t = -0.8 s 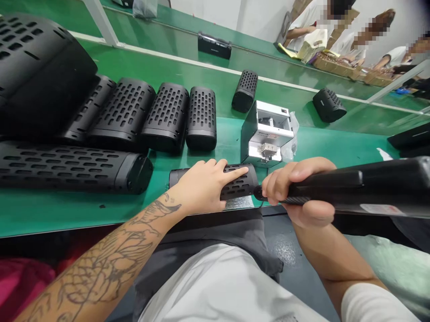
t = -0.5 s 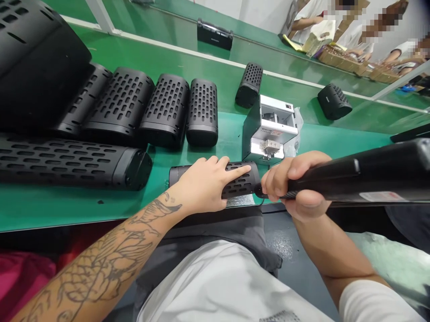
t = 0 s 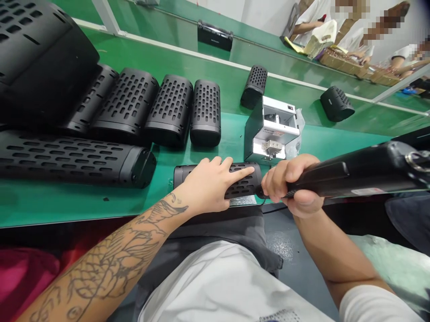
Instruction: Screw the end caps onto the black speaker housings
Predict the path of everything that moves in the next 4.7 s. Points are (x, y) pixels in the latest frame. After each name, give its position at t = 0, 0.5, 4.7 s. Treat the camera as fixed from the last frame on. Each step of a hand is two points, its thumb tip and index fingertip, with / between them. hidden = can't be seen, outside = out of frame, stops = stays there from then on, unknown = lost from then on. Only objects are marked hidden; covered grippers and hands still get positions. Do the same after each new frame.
black electric screwdriver: (339, 176) (346, 107) (363, 142)
white screw feeder machine: (272, 131) (272, 131) (260, 128)
black perforated speaker housing: (218, 181) (219, 177) (234, 174)
left hand: (226, 197)/(249, 170) (225, 190)/(243, 167) (258, 114)/(251, 101)
right hand: (299, 198)/(289, 188) (326, 104)/(315, 110) (378, 129)/(342, 137)

